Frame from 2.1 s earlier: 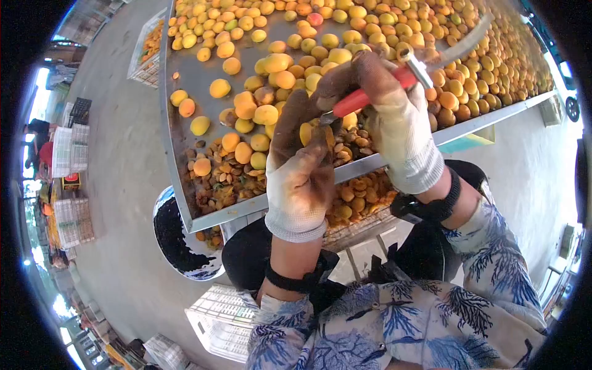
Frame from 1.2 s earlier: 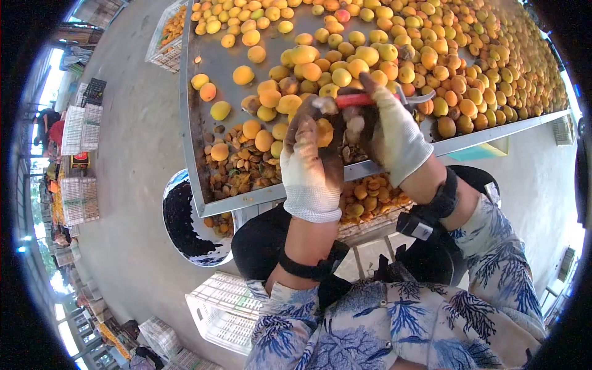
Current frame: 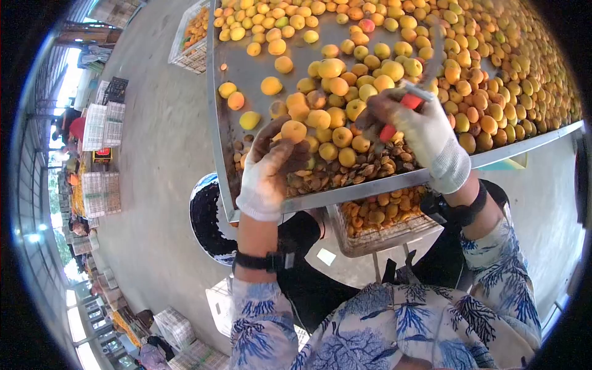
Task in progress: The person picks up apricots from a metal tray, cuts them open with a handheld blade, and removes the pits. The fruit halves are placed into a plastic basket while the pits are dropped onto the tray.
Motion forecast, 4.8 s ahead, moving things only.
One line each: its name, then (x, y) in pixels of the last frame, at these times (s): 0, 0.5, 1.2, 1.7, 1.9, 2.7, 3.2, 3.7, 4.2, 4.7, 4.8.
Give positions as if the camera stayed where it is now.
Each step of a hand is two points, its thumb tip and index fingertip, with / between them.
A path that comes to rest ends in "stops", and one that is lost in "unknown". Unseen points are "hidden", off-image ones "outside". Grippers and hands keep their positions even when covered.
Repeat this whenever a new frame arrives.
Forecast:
red-handled curved knife: (413, 100) (376, 116) (367, 152) (353, 150) (344, 153) (364, 152) (356, 149) (402, 117) (395, 105) (428, 84) (470, 87)
orange apricot: (293, 131) (339, 132) (313, 135) (313, 133) (311, 135) (329, 130) (337, 131) (323, 134) (372, 147) stops
left hand: (289, 141)/(289, 121) (353, 148)/(332, 109) (327, 152)/(313, 113) (318, 139)/(314, 118) (306, 130)/(317, 117) (320, 121)/(331, 113) (310, 119)/(331, 110) (312, 127)/(325, 115) (364, 158)/(369, 127) (361, 160)/(367, 126) (369, 158)/(373, 128)
right hand: (373, 103)/(367, 107) (361, 136)/(361, 133) (368, 158)/(372, 161) (345, 166)/(354, 166) (340, 161)/(345, 154) (357, 165)/(365, 159) (346, 157)/(341, 163) (377, 147)/(381, 138) (387, 127)/(377, 136) (408, 99)/(404, 110) (458, 80)/(444, 108)

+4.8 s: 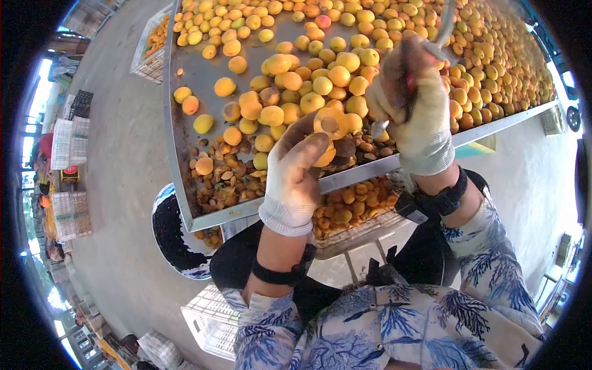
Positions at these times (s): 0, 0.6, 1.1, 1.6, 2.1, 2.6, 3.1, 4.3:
red-handled curved knife: (427, 55) (397, 64) (388, 63) (355, 62) (234, 124) (220, 119) (298, 104) (299, 151)
orange apricot: (327, 135) (335, 142) (318, 146) (333, 208) hidden hidden hidden hidden
orange apricot: (232, 136) (232, 136) (232, 136) (232, 136) (232, 136) (222, 135) (231, 145) (256, 143)
left hand: (322, 144)/(326, 116) (350, 153)/(340, 124) (304, 139)/(305, 132) (314, 179)/(312, 167) (152, 193)/(153, 176) (148, 194)/(148, 177) (221, 167)/(211, 128) (259, 155)/(231, 124)
right hand: (414, 50)/(401, 81) (393, 50)/(369, 79) (389, 40)/(361, 62) (343, 64)/(335, 77) (232, 150)/(240, 129) (228, 138)/(220, 117) (285, 116)/(291, 120) (295, 164)/(308, 169)

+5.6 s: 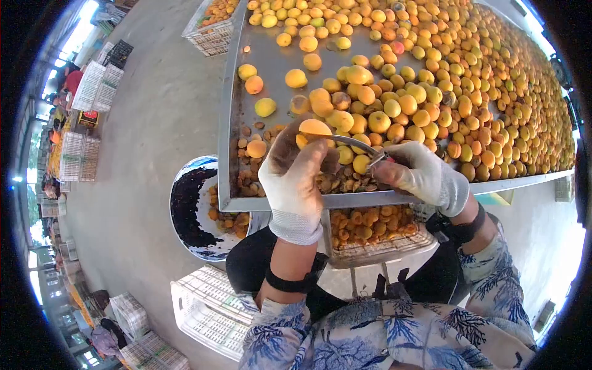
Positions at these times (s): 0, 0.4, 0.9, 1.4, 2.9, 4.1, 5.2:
red-handled curved knife: (379, 160) (397, 126) (404, 118) (424, 151) (431, 127) (407, 135) (413, 119)
orange apricot: (314, 135) (349, 148) (366, 149) (352, 159) (353, 160) (350, 170) hidden
left hand: (315, 143)/(311, 125) (353, 161)/(341, 125) (362, 163)/(360, 124) (362, 167)/(353, 127) (367, 170)/(360, 132) (362, 179)/(362, 145) (375, 188)/(378, 173)
right hand: (372, 173)/(372, 174) (385, 154)/(386, 144) (400, 135)/(400, 153) (394, 176)/(390, 155) (407, 114)/(396, 124) (391, 120)/(385, 138) (414, 95)/(395, 105)

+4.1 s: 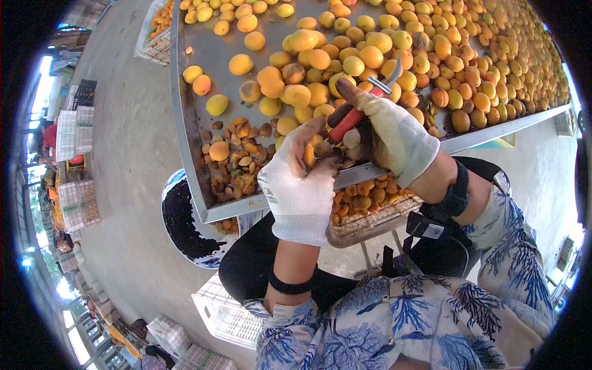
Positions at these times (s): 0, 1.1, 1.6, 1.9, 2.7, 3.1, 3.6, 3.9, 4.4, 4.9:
red-handled curved knife: (372, 95) (373, 74) (364, 76) (363, 74) (344, 86) (338, 106) (336, 129) (333, 130) (315, 130) (330, 112)
orange apricot: (219, 151) (219, 151) (219, 151) (216, 151) (307, 113) (288, 113) (279, 111) (282, 114) (280, 113) (286, 132)
left hand: (328, 161)/(318, 121) (345, 169)/(347, 148) (287, 166)/(281, 148) (220, 159)/(205, 140) (327, 138)/(303, 87) (314, 126)/(277, 96) (307, 118)/(268, 97) (307, 119)/(276, 97) (289, 105)/(281, 103) (278, 126)/(294, 115)
right hand: (347, 83)/(346, 105) (365, 45)/(347, 63) (359, 52)/(336, 77) (345, 53)/(336, 86) (321, 109)/(325, 125) (339, 118)/(340, 118) (337, 149)/(340, 125) (337, 148)/(340, 135) (315, 148)/(321, 132) (337, 111)/(340, 151)

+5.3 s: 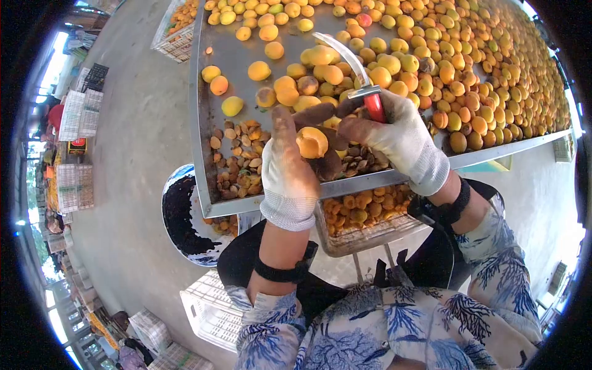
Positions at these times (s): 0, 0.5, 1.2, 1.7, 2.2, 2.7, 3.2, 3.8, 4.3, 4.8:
red-handled curved knife: (368, 94) (355, 97) (315, 96) (355, 98) (424, 78) (398, 89) (396, 84) (418, 65) (351, 124) (366, 85)
orange apricot: (312, 142) (249, 144) (241, 165) (328, 146) (311, 125) (302, 118) (314, 117) (324, 121) (322, 150) hidden
left hand: (297, 122)/(318, 110) (242, 135)/(250, 119) (236, 141)/(250, 129) (323, 133)/(334, 113) (299, 115)/(311, 96) (300, 114)/(294, 93) (315, 112)/(305, 95) (315, 114)/(315, 100) (319, 134)/(321, 120) (299, 178)/(292, 157)
right hand: (343, 130)/(342, 113) (341, 129)/(346, 106) (296, 130)/(306, 124) (337, 121)/(338, 123) (404, 52)/(381, 58) (364, 80)/(357, 81) (373, 70)/(360, 74) (391, 54)/(380, 49) (335, 118)/(347, 111) (342, 95)/(354, 83)

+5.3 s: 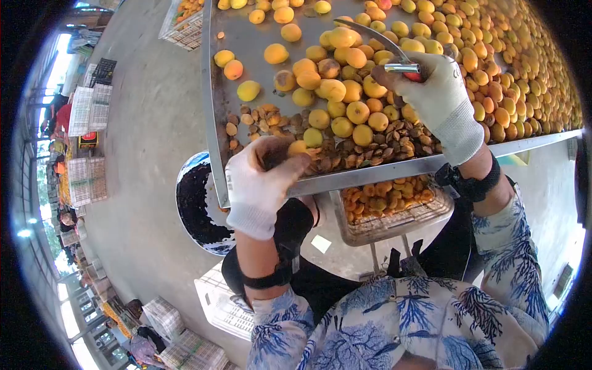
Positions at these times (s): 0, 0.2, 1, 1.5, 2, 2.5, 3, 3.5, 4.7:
red-handled curved knife: (406, 68) (409, 73) (426, 74) (422, 89) (421, 109) (409, 87) (427, 81) (413, 116) (387, 116)
pinkish-orange apricot: (233, 69) (233, 69) (234, 65) (284, 65) (287, 92) (297, 79) (262, 46) stops
yellow apricot: (224, 58) (224, 58) (252, 56) (271, 56) (269, 89) (290, 100) (401, 98) (343, 112) (351, 100)
left hand: (307, 165)/(297, 147) (332, 169)/(328, 147) (234, 71)/(230, 39) (270, 69)/(286, 36) (274, 102)/(283, 78) (306, 118)/(295, 76) (417, 129)/(391, 63) (362, 138)/(326, 74) (352, 105)/(340, 80)
right hand: (380, 79)/(389, 66) (382, 81)/(389, 66) (412, 76)/(414, 69) (419, 93)/(415, 76) (416, 115)/(415, 97) (399, 112)/(398, 101) (416, 91)/(404, 106) (405, 126)/(412, 116) (372, 126)/(373, 109)

